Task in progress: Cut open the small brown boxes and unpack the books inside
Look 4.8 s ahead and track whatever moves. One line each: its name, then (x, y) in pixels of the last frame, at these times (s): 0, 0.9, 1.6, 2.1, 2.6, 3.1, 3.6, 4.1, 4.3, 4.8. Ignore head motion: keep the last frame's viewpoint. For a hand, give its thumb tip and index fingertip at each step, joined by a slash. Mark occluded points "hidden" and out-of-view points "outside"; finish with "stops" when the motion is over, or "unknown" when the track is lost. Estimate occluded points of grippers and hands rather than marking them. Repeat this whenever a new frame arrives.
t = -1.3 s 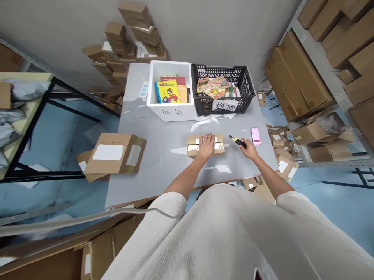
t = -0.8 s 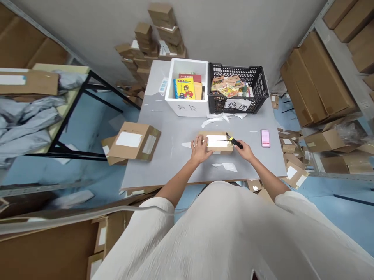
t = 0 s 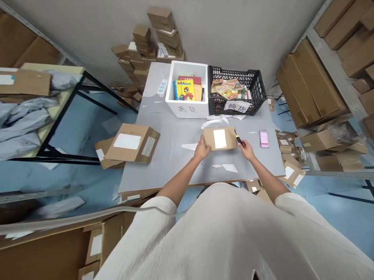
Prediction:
black and yellow utility knife: (238, 138) (239, 136) (223, 140) (218, 140) (218, 140) (218, 139) (219, 140) (227, 139) (232, 139) (240, 137)
left hand: (210, 147)/(203, 134) (206, 144)/(204, 136) (211, 155)/(215, 144) (211, 157)/(215, 144) (211, 156)/(215, 145) (211, 156)/(215, 145) (211, 156)/(215, 145) (213, 150)/(214, 142) stops
right hand: (238, 142)/(238, 141) (238, 139)/(238, 138) (225, 141)/(225, 142) (217, 141)/(219, 143) (216, 140)/(218, 142) (218, 139)/(219, 142) (220, 139)/(221, 141) (229, 139)/(230, 141) (234, 139)/(235, 142) (242, 138)/(241, 139)

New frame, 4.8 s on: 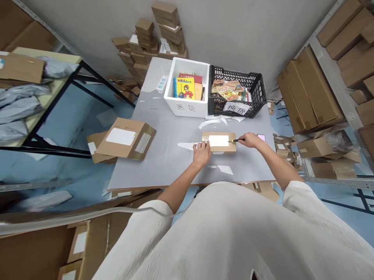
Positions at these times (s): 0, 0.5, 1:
black and yellow utility knife: (238, 140) (248, 142) (247, 144)
left hand: (209, 150)/(210, 140) (208, 150)/(209, 142) (225, 151)/(227, 144)
right hand: (240, 141)/(238, 142) (250, 142)/(249, 143) (250, 143)/(250, 147)

